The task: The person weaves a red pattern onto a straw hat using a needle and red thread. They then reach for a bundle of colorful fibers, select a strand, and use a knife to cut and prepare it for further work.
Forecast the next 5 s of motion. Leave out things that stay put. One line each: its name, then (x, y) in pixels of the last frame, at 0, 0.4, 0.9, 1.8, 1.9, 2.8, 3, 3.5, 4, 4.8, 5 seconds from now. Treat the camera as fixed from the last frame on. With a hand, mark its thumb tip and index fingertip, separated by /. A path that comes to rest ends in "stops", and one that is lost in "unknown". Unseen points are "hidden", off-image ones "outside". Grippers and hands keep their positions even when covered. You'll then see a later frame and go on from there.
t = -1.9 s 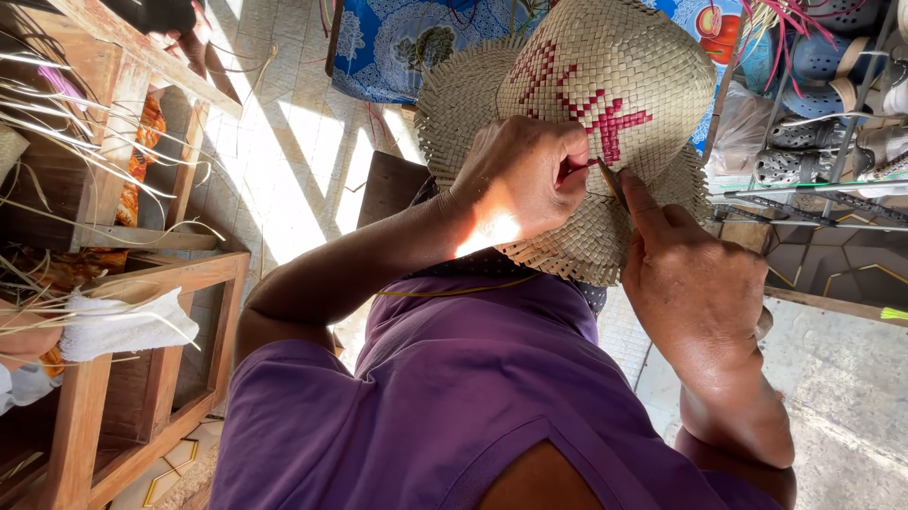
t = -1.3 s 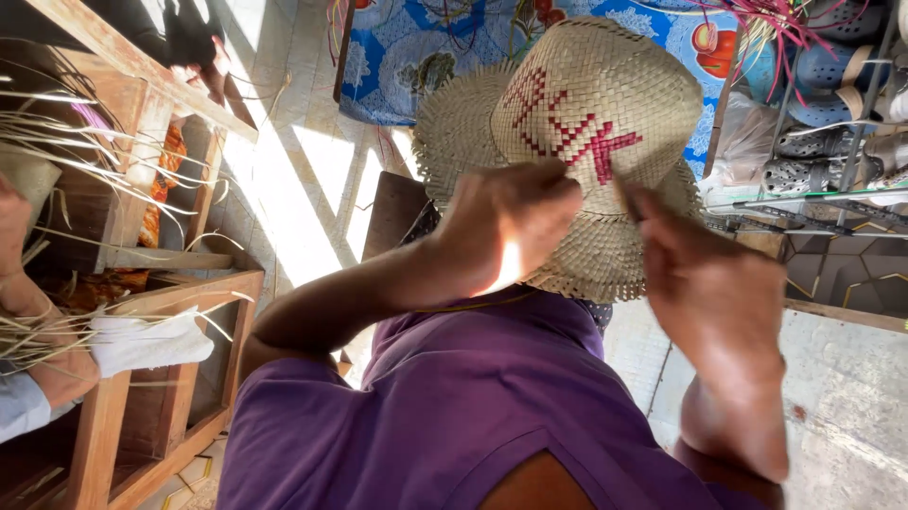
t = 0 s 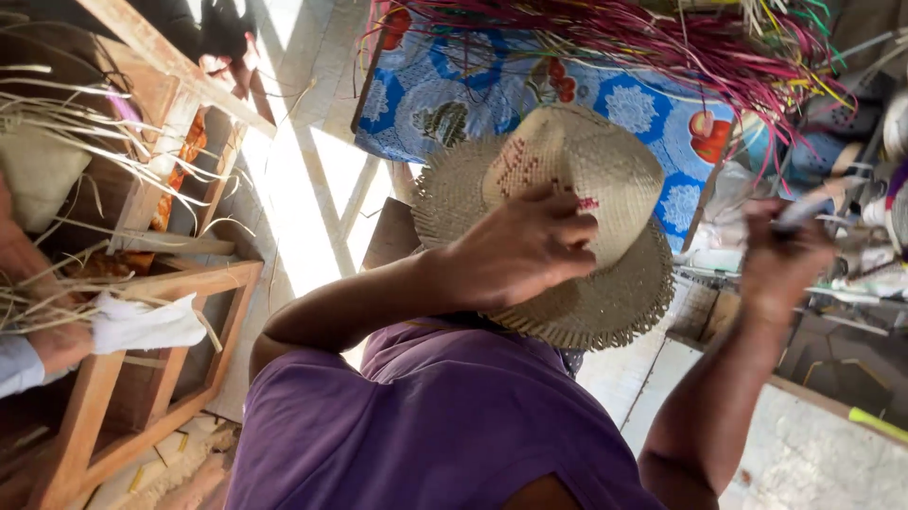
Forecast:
small knife: (797, 213) (680, 120) (695, 141) (689, 148) (694, 156) (674, 223) (707, 223) (787, 199) (880, 170) (773, 128) (783, 122)
straw hat with red letters: (550, 224) (563, 214) (579, 220) (593, 224) stops
left hand: (580, 277)/(577, 264) (603, 227)/(584, 240) (607, 194)/(602, 195) (506, 55)/(497, 60) (534, 30)/(518, 31) (607, 14)/outside (611, 11)/outside (612, 20)/(624, 12) (615, 16)/(626, 6) stops
right hand: (760, 203)/(756, 216) (649, 131)/(676, 152) (666, 150)/(667, 149) (662, 159)/(664, 158) (668, 166)/(669, 161) (662, 229)/(659, 222) (688, 214)/(688, 215) (839, 158)/(862, 163) (841, 159)/(853, 163) (748, 124)/(768, 127) (761, 115)/(779, 112)

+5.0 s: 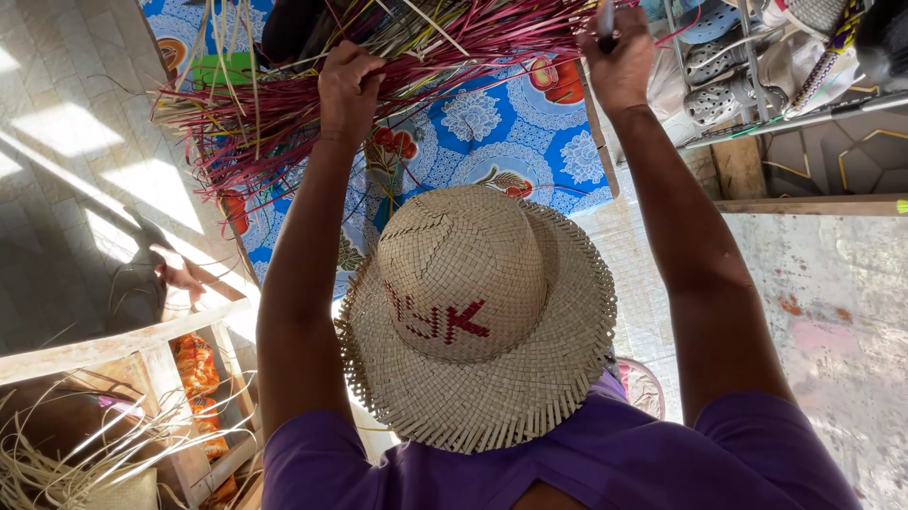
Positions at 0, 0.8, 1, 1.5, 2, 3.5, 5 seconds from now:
small knife: (606, 28) (636, 8) (642, 16) (690, 107) hidden (485, 81) (488, 91)
red fiber strand: hidden (584, 37) (588, 40) (623, 34) hidden (471, 96) (468, 124)
left hand: (380, 70)/(384, 62) (377, 69)/(384, 60) (376, 68)/(384, 60) (375, 71)/(377, 62) (365, 78)/(359, 60) (460, 111)/(465, 120) (466, 139)/(469, 139)
right hand: (582, 35)/(594, 24) (594, 21)/(605, 17) (598, 29)/(608, 27) (690, 32)/(696, 36) outside (503, 102)/(500, 139) (479, 113)/(527, 157)

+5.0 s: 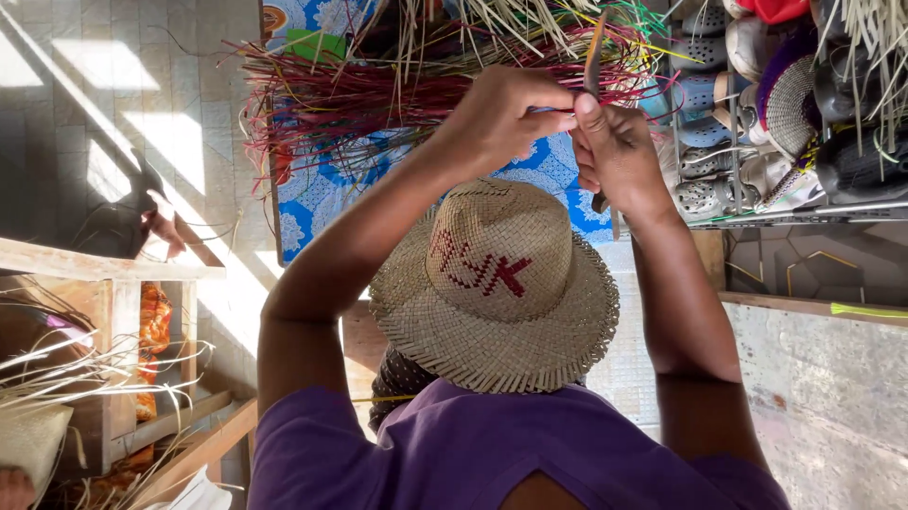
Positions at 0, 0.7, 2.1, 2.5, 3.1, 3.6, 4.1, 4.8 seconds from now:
small knife: (592, 88) hidden (636, 116) (737, 116) (601, 95) (657, 75) (693, 66) (584, 85)
red fiber strand: (570, 108) hidden (589, 122) (601, 106) (541, 134) (589, 83) (609, 94) (568, 103)
left hand: (569, 116)/(568, 118) (418, 57)/(415, 70) (554, 115)/(545, 121) (442, 81)/(453, 95) (533, 90)/(523, 88) (594, 90)/(569, 99) (597, 116)/(592, 130) (571, 107)/(562, 132)
right hand: (583, 100)/(602, 149) (843, 137)/(838, 168) (644, 110)/(635, 164) (767, 103)/(744, 165) (559, 134)/(557, 99) (604, 75)/(605, 84) (655, 41)/(644, 67) (577, 98)/(574, 129)

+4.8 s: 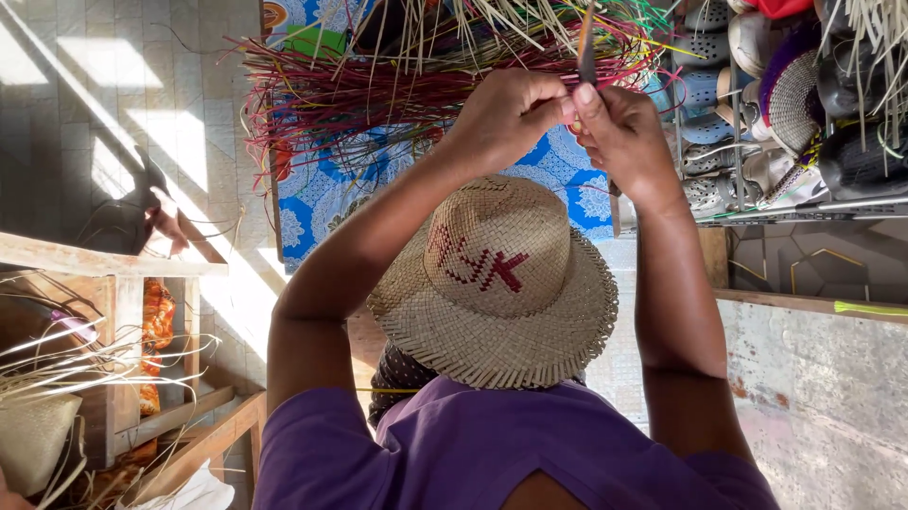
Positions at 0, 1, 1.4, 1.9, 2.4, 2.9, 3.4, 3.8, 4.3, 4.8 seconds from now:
small knife: (587, 78) (611, 86) (588, 98) (687, 122) (671, 176) (599, 138) (611, 165) (652, 171) (583, 95) (673, 119)
red fiber strand: (570, 96) (503, 100) (573, 109) (512, 95) (341, 28) (577, 35) (560, 73) (487, 84) (568, 106) (535, 103)
left hand: (574, 101)/(564, 126) (406, 84)/(385, 47) (562, 114)/(544, 131) (346, 85)/(348, 93) (295, 47)/(297, 48) (593, 98)/(578, 107) (462, 73)/(485, 83) (314, 71)/(320, 60) (571, 114)/(564, 121) (411, 83)/(412, 90)
right hand: (580, 92)/(576, 123) (620, 71)/(619, 128) (592, 95)/(592, 151) (706, 91)/(687, 151) (726, 81)/(687, 140) (623, 62)/(595, 128) (644, 56)/(635, 113) (685, 75)/(675, 129) (577, 96)/(583, 147) (679, 103)/(666, 156)

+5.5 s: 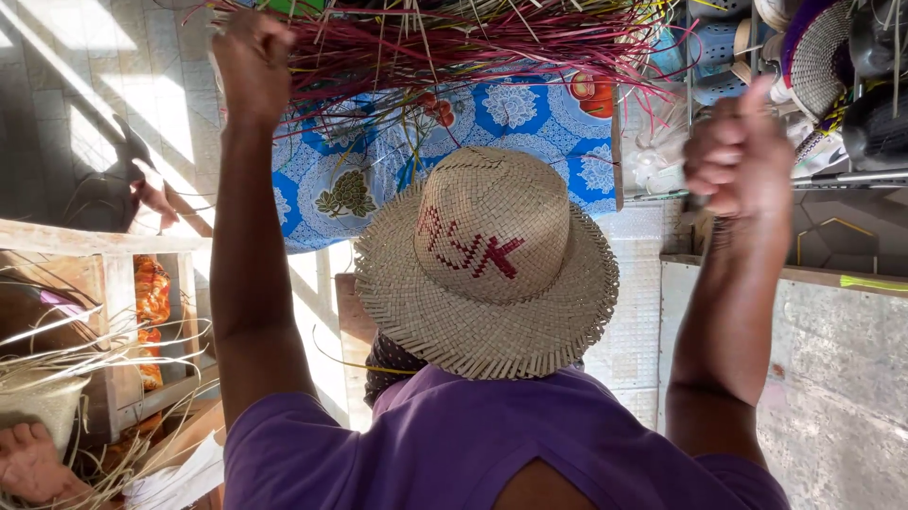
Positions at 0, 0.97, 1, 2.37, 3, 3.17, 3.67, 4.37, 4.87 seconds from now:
small knife: hidden (583, 63) (582, 62) (576, 107) (637, 79) (640, 83) (675, 108) (606, 107) (782, 143)
red fiber strand: (355, 40) (563, 79) (562, 81) (535, 114) (548, 137) (515, 137) (194, 144) (554, 112) (559, 86)
left hand: (285, 31)/(284, 43) (578, 89)/(565, 92) (577, 91)/(565, 97) (529, 119)/(522, 130) (508, 178)/(519, 180) (419, 194)/(438, 195) outside/(56, 213) (548, 114)/(551, 123) (390, 48)/(395, 49)
right hand: (774, 80)/(747, 143) (578, 70)/(584, 127) (578, 73)/(585, 131) (537, 113)/(526, 98) (585, 97)/(590, 99) (599, 97)/(606, 99) (638, 117)/(638, 124) (554, 120)/(560, 131) (721, 127)/(710, 150)

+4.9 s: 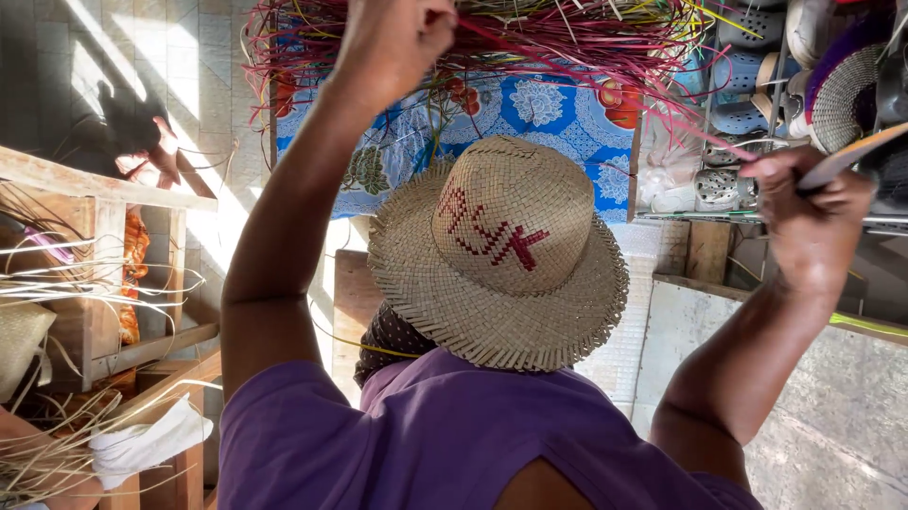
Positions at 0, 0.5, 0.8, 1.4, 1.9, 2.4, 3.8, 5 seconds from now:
small knife: (823, 173) (667, 104) (765, 145) (831, 145) (681, 134) (712, 175) (663, 103) (664, 102)
red fiber strand: (610, 88) (611, 91) (633, 89) (636, 85) (596, 111) (599, 88) (646, 106) (646, 107)
left hand: (444, 26)/(449, 28) (589, 82)/(589, 104) (557, 47)/(558, 65) (529, 45)/(528, 63) (553, 81)/(543, 94) (526, 0)/(504, 7) (647, 96)/(647, 101) (645, 96)/(650, 96)
right hand: (763, 150)/(748, 171) (617, 95)/(621, 73) (695, 124)/(690, 150) (798, 145)/(800, 126) (624, 127)/(618, 141) (662, 165)/(654, 174) (663, 126)/(631, 117) (665, 126)/(631, 116)

